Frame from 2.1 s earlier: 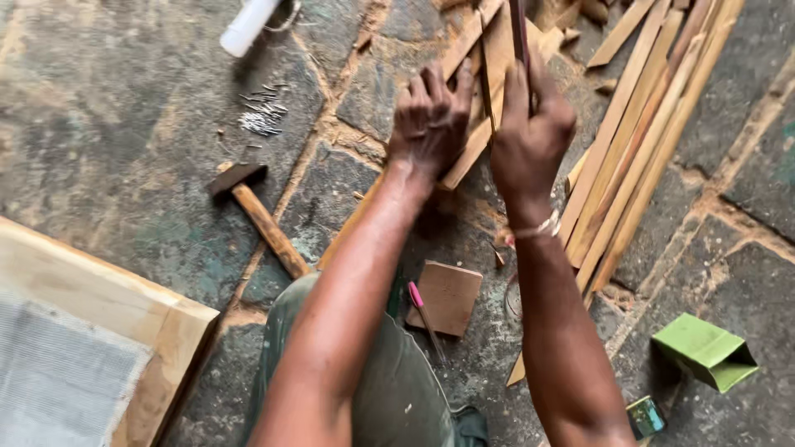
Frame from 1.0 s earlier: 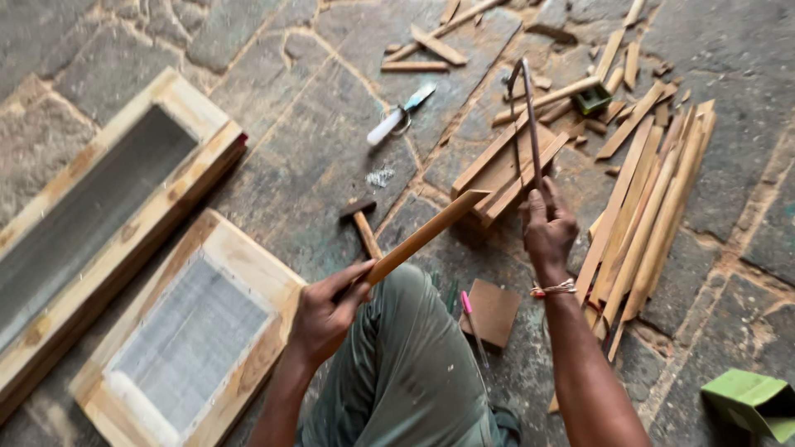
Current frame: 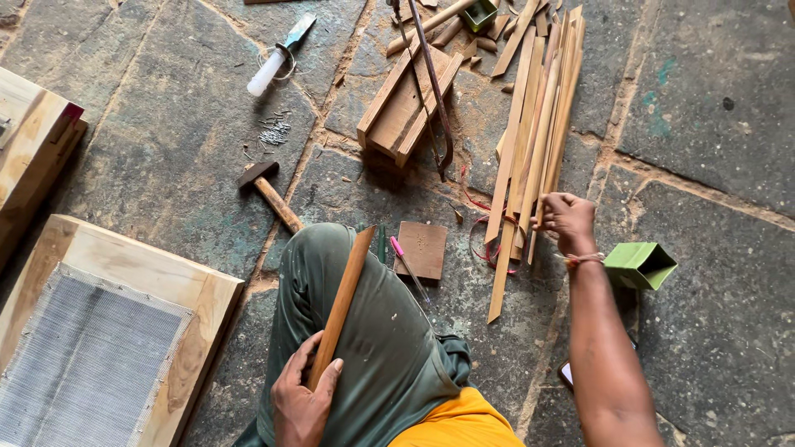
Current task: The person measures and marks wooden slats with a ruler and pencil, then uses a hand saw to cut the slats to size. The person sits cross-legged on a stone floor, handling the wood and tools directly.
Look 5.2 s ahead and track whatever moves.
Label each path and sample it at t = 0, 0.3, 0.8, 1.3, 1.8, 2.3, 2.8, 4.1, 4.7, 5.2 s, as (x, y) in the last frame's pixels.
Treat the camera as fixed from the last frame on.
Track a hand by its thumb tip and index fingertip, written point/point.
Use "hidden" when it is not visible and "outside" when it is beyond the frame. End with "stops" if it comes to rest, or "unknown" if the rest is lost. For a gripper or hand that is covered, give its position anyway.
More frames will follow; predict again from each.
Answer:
shorter mitred wooden slat: (340, 308) (337, 308) (238, 333) (249, 435) outside (256, 444) (265, 443) outside outside outside
longer mitred wooden slat: (559, 124) (581, 99) (324, 275) (296, 406) (302, 383) (307, 366) (312, 361) (316, 370) (273, 433) (309, 381)
left hand: (337, 361)/(318, 332) (332, 357)/(315, 331) (231, 408)/(197, 387) outside/(227, 442) outside outside outside outside outside outside
right hand: (544, 193)/(542, 200) (542, 195)/(538, 185) (429, 312)/(406, 291) (330, 315)/(323, 295) (296, 401)/(275, 405) (313, 365)/(298, 370) (303, 357)/(287, 363) (293, 375)/(277, 381) unknown

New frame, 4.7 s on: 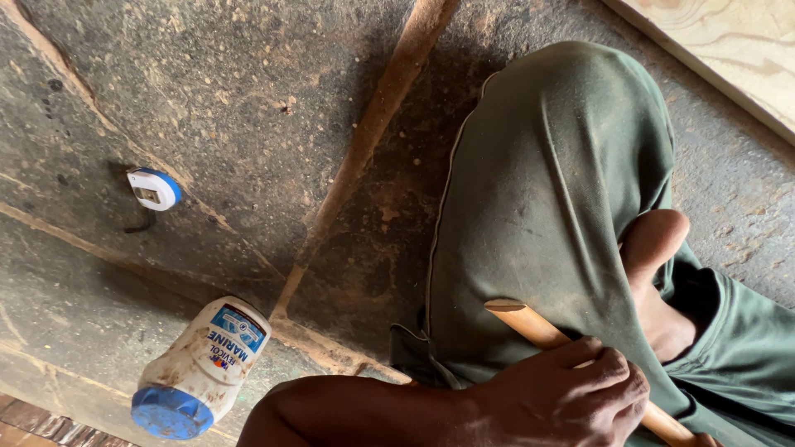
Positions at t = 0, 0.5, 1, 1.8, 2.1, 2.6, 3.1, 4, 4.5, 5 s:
shorter mitred wooden slat: (596, 379) (593, 384) (549, 358) (509, 341) (496, 332) (509, 338) (504, 333) (503, 333) (517, 331) (512, 318)
longer mitred wooden slat: (658, 422) (660, 430) (646, 387) (690, 416) (676, 412) (677, 408) (682, 400) (676, 398) (680, 401) (747, 416)
left hand: (637, 419)/(634, 391) (621, 399)/(621, 382) (616, 377)/(645, 356) (702, 435)/(725, 425) (684, 436)/(714, 425) (686, 437)/(716, 421) (683, 430)/(713, 413) (681, 430)/(713, 415) outside (746, 441)/(778, 425)

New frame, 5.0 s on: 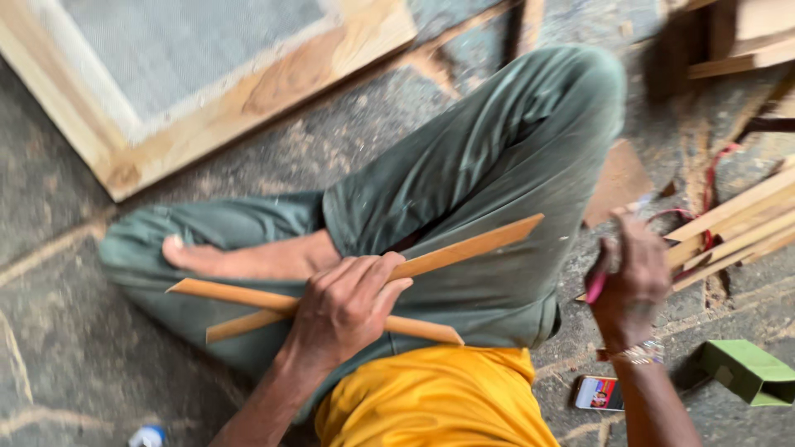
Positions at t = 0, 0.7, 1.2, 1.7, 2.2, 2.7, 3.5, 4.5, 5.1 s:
red-framed hacksaw: (770, 112) outside outside outside outside outside outside outside outside
shorter mitred wooden slat: (317, 310) (470, 252) (523, 164) stops
longer mitred wooden slat: (379, 276) (784, 292) outside (685, 95) (690, 91) (678, 47) (689, 88) (729, 16) (731, 41)
pen with pink cap: (611, 261) (565, 265) stops
wooden mitre box: (739, 37) (739, 37) (739, 37) (739, 37) (739, 37) (723, 112) (738, 141) (730, 134) (755, 145)
left hand: (403, 282)/(397, 259) (735, 282)/outside outside (771, 82)/(789, 61) (764, 82)/outside (741, 51)/(737, 56) (736, 129)/(736, 121) (773, 91)/(783, 93) (710, 156)/(783, 105)
right hand: (609, 229)/(620, 207) outside outside outside (789, 182)/(789, 170) outside/(772, 188) (773, 334)/(747, 317) (758, 285)/(735, 272) outside/(767, 295)

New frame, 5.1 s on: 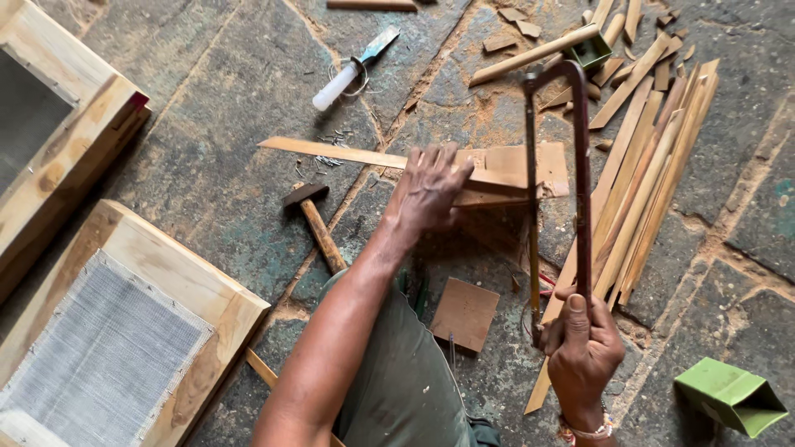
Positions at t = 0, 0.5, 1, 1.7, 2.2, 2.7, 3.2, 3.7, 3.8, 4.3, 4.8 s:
red-framed hacksaw: (559, 192) (594, 206) (546, 208) (516, 201) (513, 203) (512, 202) (509, 198) (510, 198) (513, 200) (530, 205) (519, 194)
longer mitred wooden slat: (397, 163) (407, 192) (402, 201) (400, 205) (399, 203) (397, 208) (400, 200) (401, 201) (401, 199) (386, 193) (294, 407)
wooden mitre box: (497, 176) (478, 169) (466, 153) stops
left hand: (464, 214)/(464, 163) (429, 171)/(431, 155) (440, 160)/(442, 139) (441, 153)/(442, 152) (440, 149)/(438, 149) (444, 161)/(442, 162) (438, 148)/(437, 147) (444, 148)/(441, 150) (445, 147)/(438, 143) (417, 143)/(414, 139) (360, 342)/(352, 335)
right hand: (575, 301)/(556, 294) (602, 313)/(583, 306) (558, 306)/(540, 302) (527, 294)/(514, 291) (521, 294)/(510, 292) (522, 293)/(508, 291) (519, 293)/(506, 290) (518, 294)/(506, 291) (527, 295)/(510, 294) (526, 275)/(518, 275) (470, 371)/(471, 353)

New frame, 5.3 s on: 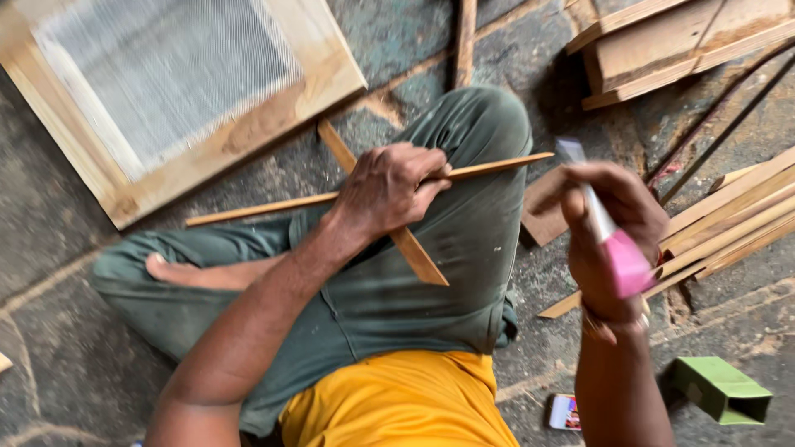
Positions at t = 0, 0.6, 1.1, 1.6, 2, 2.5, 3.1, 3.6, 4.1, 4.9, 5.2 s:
red-framed hacksaw: (727, 124) (727, 124) (727, 124) (727, 124) (727, 124) (727, 124) (697, 197) (683, 204) (683, 206) (767, 197) outside
longer mitred wooden slat: (370, 190) (330, 193) (332, 190) (331, 188) (365, 177) (586, 58) (582, 74) (584, 58) (588, 65) (621, 56) (608, 59)
pen with pink cap: (602, 223) (544, 134) (540, 132) (539, 125) (631, 133) (565, 233) (521, 262) stops
left hand: (446, 186)/(435, 176) (426, 171)/(415, 174) (425, 167)/(416, 171) (424, 166)/(415, 170) (438, 162)/(431, 163) (683, 42)/(684, 23) (661, 49)/(668, 51) (670, 37)/(689, 23) (662, 62)/(662, 45) (720, 43)/outside (707, 46)/(684, 0)
right hand: (575, 193)/(575, 170) (474, 156)/(476, 152) (470, 150)/(469, 149) (471, 151)/(471, 149) (580, 139)/(577, 143) (547, 254)/(561, 265) (601, 249)/(627, 245) (599, 254)/(621, 247) (599, 255)/(621, 245) (698, 254)/(707, 255) (794, 253)/(766, 238)

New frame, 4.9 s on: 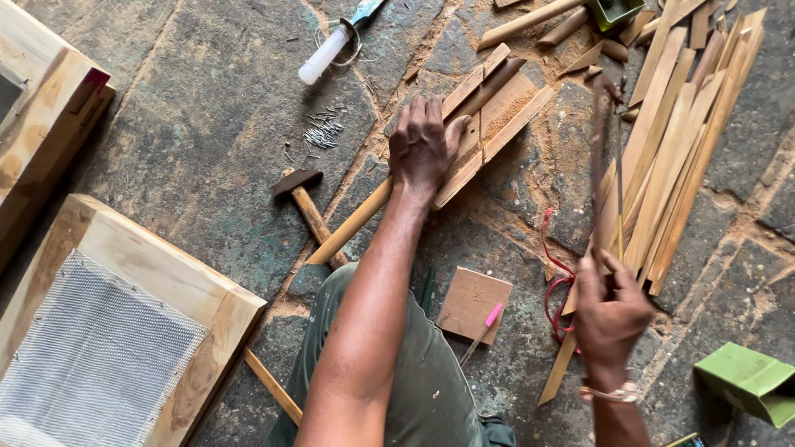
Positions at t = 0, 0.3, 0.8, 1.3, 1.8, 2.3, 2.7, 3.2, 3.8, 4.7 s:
red-framed hacksaw: (607, 186) (608, 169) (468, 135) (453, 127) (462, 131) (506, 156) (517, 174) (589, 206) (578, 207) (559, 200)
longer mitred wooden slat: (414, 164) (412, 162) (414, 156) (416, 159) (416, 156) (416, 161) (413, 172) (409, 173) (408, 176) (310, 404)
left hand: (472, 116)/(434, 94) (470, 117)/(430, 99) (467, 111)/(428, 87) (464, 113)/(430, 96) (466, 110)/(433, 92) (399, 183)/(375, 192) (397, 192)/(375, 187) (397, 193)/(385, 190) (394, 194)/(383, 190) (285, 429)/(292, 437)
right hand: (591, 266)/(601, 258) (630, 264)/(607, 254) (512, 242)/(506, 226) (497, 242)/(496, 223) (503, 248)/(499, 231) (515, 262)/(511, 246) (516, 264)/(504, 260) (608, 277)/(579, 278) (575, 270)/(576, 271) (497, 330)/(493, 323)

